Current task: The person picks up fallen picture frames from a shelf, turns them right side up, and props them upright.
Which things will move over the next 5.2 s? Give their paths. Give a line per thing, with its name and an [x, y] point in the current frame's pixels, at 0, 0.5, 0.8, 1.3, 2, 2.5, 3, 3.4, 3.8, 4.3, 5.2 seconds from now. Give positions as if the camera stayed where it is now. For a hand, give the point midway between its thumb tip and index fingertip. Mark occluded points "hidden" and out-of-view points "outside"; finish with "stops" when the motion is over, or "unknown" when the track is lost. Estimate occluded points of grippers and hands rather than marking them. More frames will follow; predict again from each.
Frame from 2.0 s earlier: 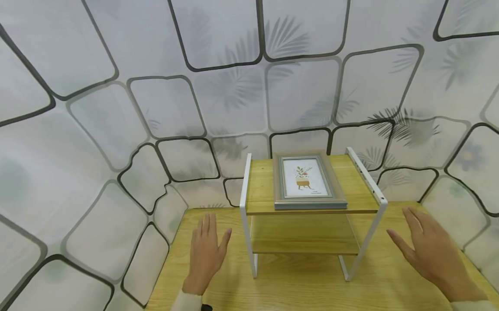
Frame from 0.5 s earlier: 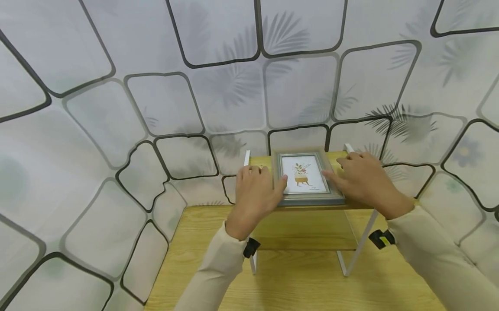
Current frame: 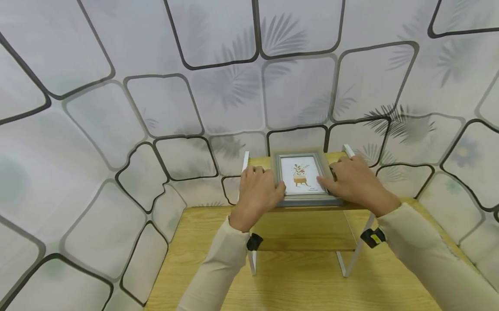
gray picture frame with plant illustration: [302, 177] [302, 176] [303, 167] [303, 158] [303, 148] [304, 144] [306, 143] stops
left hand: [276, 188] [276, 187] [278, 180] [279, 168] [275, 159] [275, 159] [274, 159] [275, 161] [276, 161] [276, 159] [283, 167]
right hand: [327, 182] [324, 179] [321, 168] [327, 158] [331, 152] [333, 147] [333, 147] [334, 148] [332, 137] [287, 112] [285, 114]

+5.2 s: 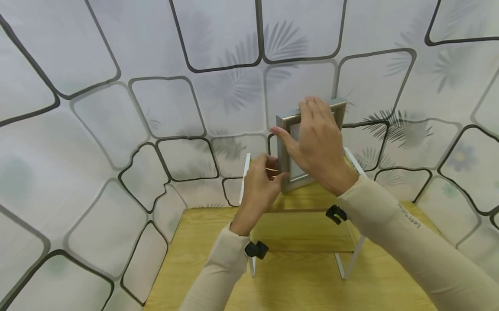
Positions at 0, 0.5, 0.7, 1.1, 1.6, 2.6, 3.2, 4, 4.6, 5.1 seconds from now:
gray picture frame with plant illustration: [310, 144] [312, 146] [312, 146] [313, 146] [309, 149] [317, 149] [318, 149] [311, 149] [301, 152] [298, 153]
left hand: [284, 168] [292, 174] [296, 175] [300, 176] [293, 172] [304, 179] [307, 181] [285, 175] [275, 177] [272, 180]
right hand: [287, 117] [293, 117] [296, 117] [298, 117] [298, 117] [309, 115] [309, 114] [298, 115] [279, 120] [272, 123]

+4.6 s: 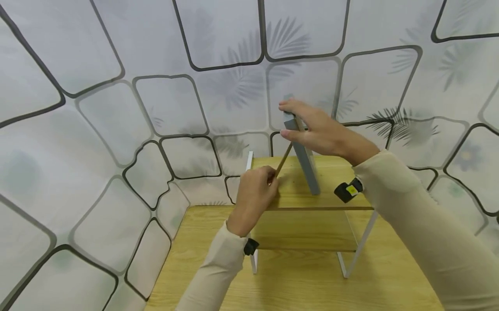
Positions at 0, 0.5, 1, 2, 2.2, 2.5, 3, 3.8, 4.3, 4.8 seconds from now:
left hand: [276, 175] [273, 179] [274, 173] [308, 172] [307, 173] [304, 174] [297, 174] [285, 167] [280, 165] [280, 166]
right hand: [280, 118] [273, 121] [274, 114] [279, 98] [280, 99] [284, 99] [298, 100] [324, 102] [331, 105] [332, 105]

